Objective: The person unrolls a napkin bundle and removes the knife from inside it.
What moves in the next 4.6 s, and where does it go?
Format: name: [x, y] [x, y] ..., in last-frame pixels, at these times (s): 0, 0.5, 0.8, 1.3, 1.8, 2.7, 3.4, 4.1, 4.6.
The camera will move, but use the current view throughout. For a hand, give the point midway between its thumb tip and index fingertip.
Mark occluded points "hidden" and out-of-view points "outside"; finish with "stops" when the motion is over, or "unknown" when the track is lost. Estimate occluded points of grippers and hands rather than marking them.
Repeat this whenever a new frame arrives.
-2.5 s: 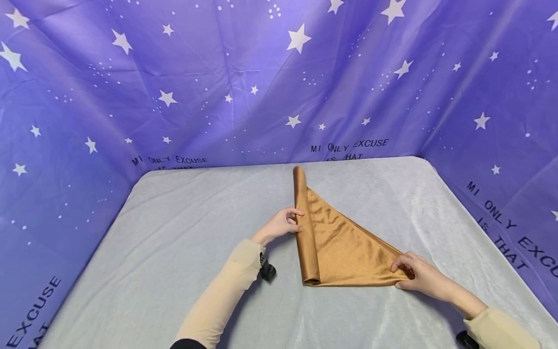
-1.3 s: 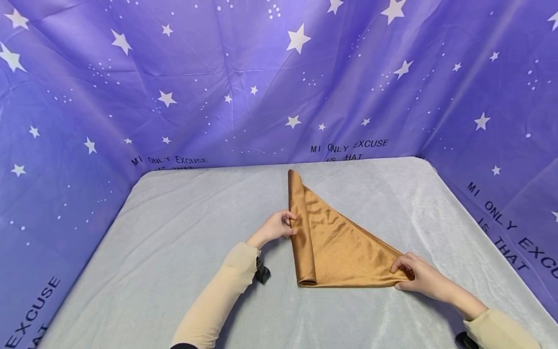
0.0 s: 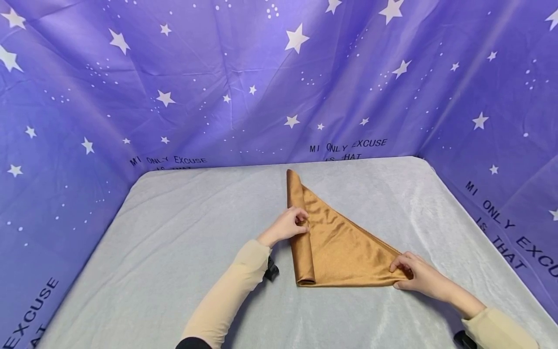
left hand: [312, 225] [314, 226] [315, 227] [313, 227] [310, 224] [306, 221] [292, 219] [283, 222] [281, 224]

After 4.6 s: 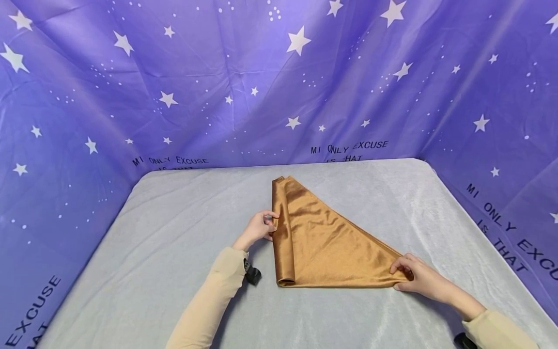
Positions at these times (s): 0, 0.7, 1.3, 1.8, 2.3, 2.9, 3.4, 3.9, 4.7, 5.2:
left hand: [281, 224] [291, 219] [297, 223] [297, 226] [292, 227] [289, 225] [281, 222] [272, 222] [262, 223] [260, 226]

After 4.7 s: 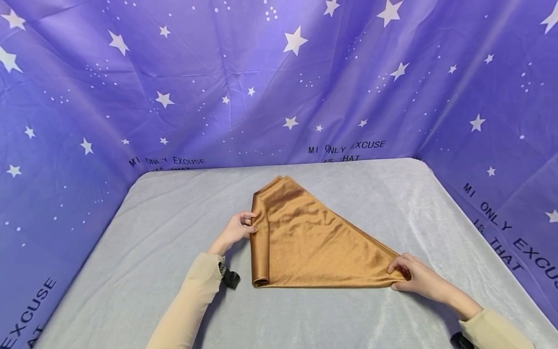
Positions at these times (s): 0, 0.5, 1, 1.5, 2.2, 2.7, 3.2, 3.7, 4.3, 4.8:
left hand: [260, 224] [258, 226] [258, 224] [267, 230] [273, 236] [275, 238] [271, 237] [265, 234] [252, 234] [244, 235]

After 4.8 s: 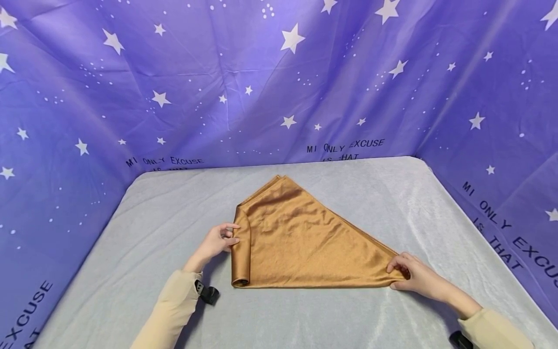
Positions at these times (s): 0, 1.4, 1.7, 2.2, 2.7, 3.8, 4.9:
left hand: [242, 235] [243, 233] [250, 235] [254, 240] [256, 243] [253, 242] [244, 239]

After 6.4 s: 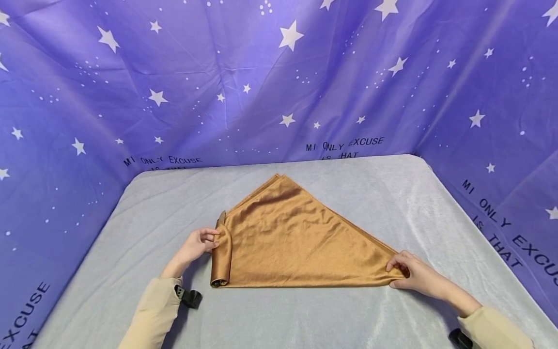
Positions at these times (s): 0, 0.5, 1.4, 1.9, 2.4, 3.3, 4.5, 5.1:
knife with dark green handle: [221, 219] [221, 220] [221, 221] [221, 221] [221, 221] [222, 223] [216, 222] [212, 230]
left hand: [221, 240] [220, 242] [226, 244] [233, 248] [235, 251] [228, 249] [218, 248] [208, 250]

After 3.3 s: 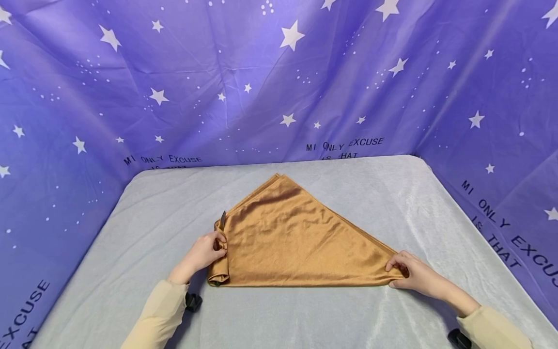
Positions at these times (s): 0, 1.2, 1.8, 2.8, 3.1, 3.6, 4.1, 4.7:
knife with dark green handle: [222, 222] [216, 221] [212, 229] stops
left hand: [228, 248] [218, 247] [208, 249] [214, 251] [215, 255] stops

